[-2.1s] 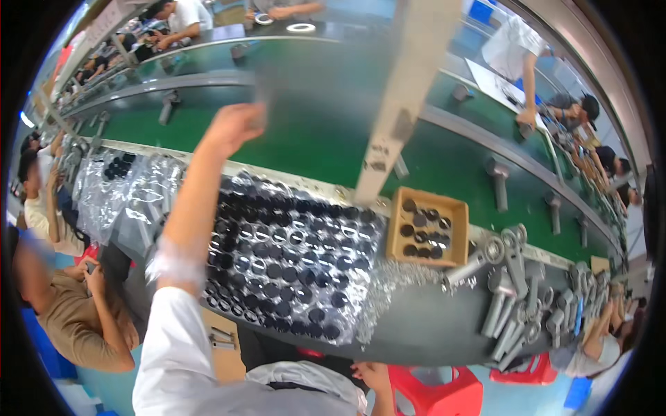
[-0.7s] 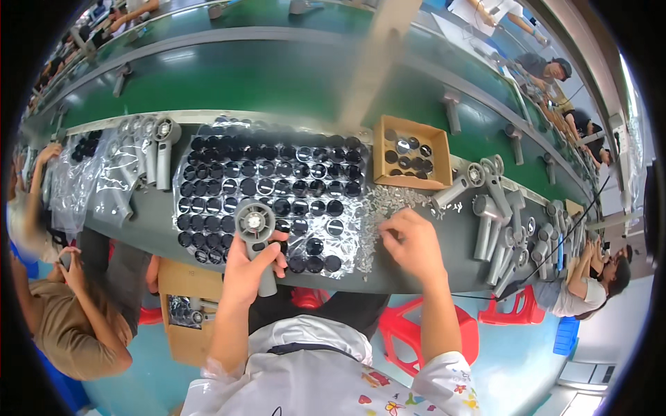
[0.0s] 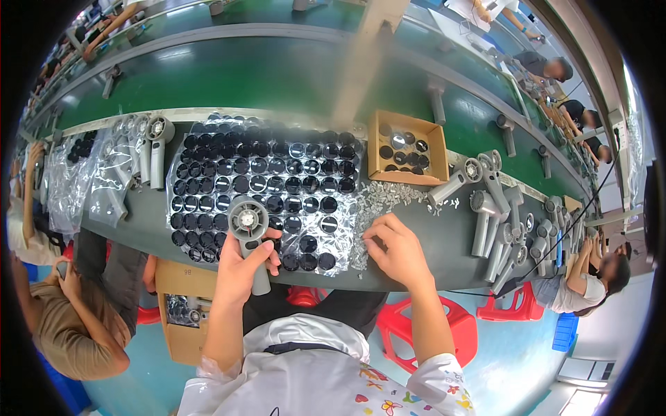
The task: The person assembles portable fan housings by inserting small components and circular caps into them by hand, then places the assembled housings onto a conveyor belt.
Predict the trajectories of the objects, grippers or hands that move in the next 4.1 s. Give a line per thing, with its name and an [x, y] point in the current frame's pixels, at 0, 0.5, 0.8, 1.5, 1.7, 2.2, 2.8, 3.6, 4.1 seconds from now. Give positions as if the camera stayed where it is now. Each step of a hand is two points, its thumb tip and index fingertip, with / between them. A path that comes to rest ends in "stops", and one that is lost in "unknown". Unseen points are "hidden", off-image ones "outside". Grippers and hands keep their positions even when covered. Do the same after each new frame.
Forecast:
gray fan housing: [251, 235] [270, 247] [310, 256] [313, 252] [313, 251] [309, 251] [301, 243] [277, 213] [280, 210]
small gray plastic insert: [365, 238] [369, 243] [354, 263] [325, 254] [326, 257] [321, 254] [311, 245] [287, 213] [288, 213]
left hand: [268, 243]/[261, 226] [290, 258]/[280, 232] [323, 271]/[315, 240] [331, 268]/[316, 247] [330, 267]/[314, 248] [326, 267]/[314, 249] [318, 260]/[304, 243] [293, 227]/[278, 209] [295, 224]/[281, 201]
right hand: [369, 243]/[368, 237] [370, 247]/[371, 240] [354, 266]/[355, 250] [333, 261]/[331, 252] [333, 261]/[331, 252] [330, 256]/[327, 249] [321, 249]/[317, 241] [308, 235]/[284, 218] [315, 248]/[285, 219]

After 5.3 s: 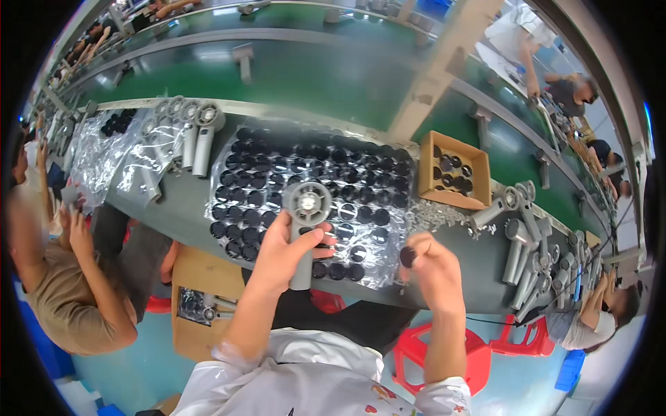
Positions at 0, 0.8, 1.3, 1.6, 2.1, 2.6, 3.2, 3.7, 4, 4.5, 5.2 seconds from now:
gray fan housing: [306, 224] [361, 272] [360, 271] [360, 269] [362, 269] [358, 265] [358, 262] stops
black circular cap: [408, 256] [394, 250] [393, 249] [388, 252] [389, 254] [381, 252] [380, 248] [380, 246] [385, 246] [389, 241] [383, 245]
left hand: [319, 232]/[314, 211] [373, 280]/[366, 242] [374, 279]/[364, 242] [375, 279]/[360, 237] [376, 278]/[360, 236] [373, 275]/[359, 234] [372, 273]/[361, 234] stops
right hand: [411, 263]/[408, 263] [399, 260]/[401, 237] [394, 261]/[397, 240] [391, 262]/[394, 242] [392, 261]/[396, 245] [384, 267]/[380, 253] [383, 263]/[381, 249] [387, 263]/[381, 249] [394, 254]/[391, 239] [394, 247]/[394, 231] [387, 255]/[386, 240]

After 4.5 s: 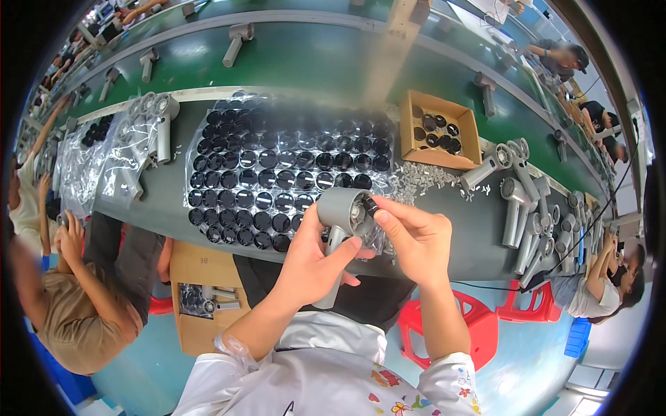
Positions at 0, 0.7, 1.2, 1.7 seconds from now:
right hand: [377, 213]/[375, 196] [370, 223]/[367, 207] [367, 224]/[364, 208] [378, 233]/[368, 201]

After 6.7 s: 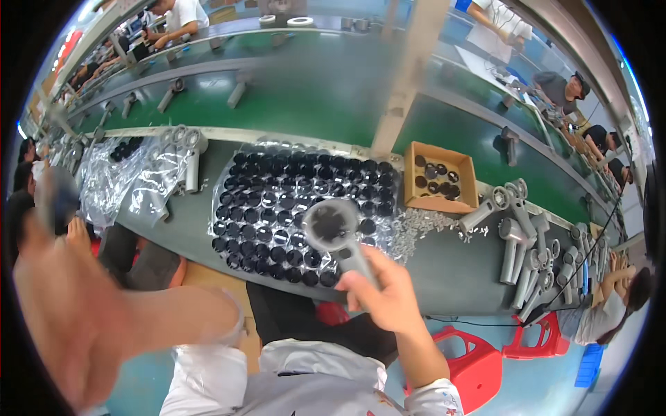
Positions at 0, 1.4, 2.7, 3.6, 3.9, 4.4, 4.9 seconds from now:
gray fan housing: [341, 244] [238, 106] stops
gray fan housing: [238, 92] [216, 90] [350, 257] [358, 262] [358, 260] [363, 262] [362, 265]
black circular cap: [331, 225] [242, 92] stops
small gray plastic insert: hidden hidden [399, 258] [369, 262] [378, 255] stops
right hand: [346, 276]/[344, 245] [461, 274]/[461, 267] [402, 263]/[402, 254] [376, 265]/[381, 259] [381, 256]/[383, 252] [379, 259]/[386, 254] [376, 262]/[385, 257]

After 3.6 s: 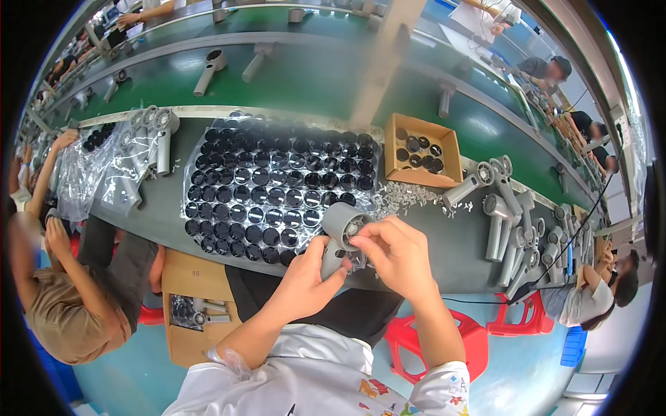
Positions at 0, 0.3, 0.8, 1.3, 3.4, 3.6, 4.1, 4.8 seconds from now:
left hand: [344, 271]/[337, 246] [345, 270]/[338, 245] [352, 276]/[346, 257] [351, 276]/[339, 258] [348, 268]/[335, 247] stops

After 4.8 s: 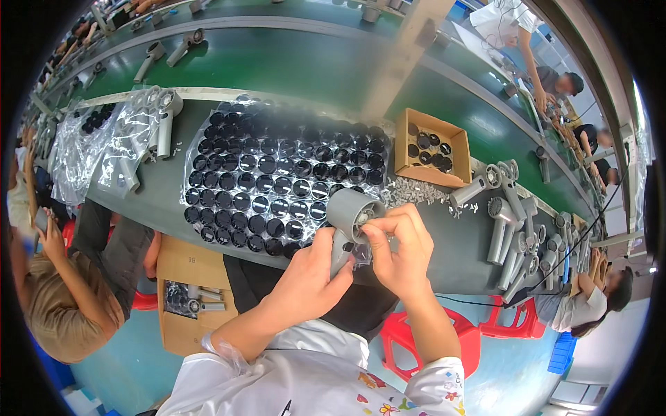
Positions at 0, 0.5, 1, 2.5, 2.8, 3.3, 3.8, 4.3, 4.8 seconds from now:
gray fan housing: [348, 229] [348, 232] [347, 232] [322, 235] [263, 208] [266, 210] [312, 243] [330, 255] [326, 257]
black circular cap: hidden hidden hidden hidden [340, 231] [364, 208] [365, 217] [358, 217] [349, 228]
small gray plastic insert: [362, 226] [359, 229] [356, 234] [337, 237] hidden hidden hidden hidden hidden
left hand: [351, 263]/[341, 240] [352, 265]/[339, 242] [350, 266]/[341, 243] [316, 266]/[314, 244] [278, 232]/[275, 215] [280, 237]/[275, 216] [313, 244]/[310, 219] [336, 258]/[332, 218] [333, 260]/[331, 222]
right hand: [362, 227]/[371, 224] [361, 231]/[370, 230] [359, 240]/[365, 234] [343, 236]/[358, 226] [346, 236]/[343, 231] [380, 206]/[367, 202] [371, 232]/[371, 201] [366, 230]/[361, 207] [367, 244]/[348, 231]

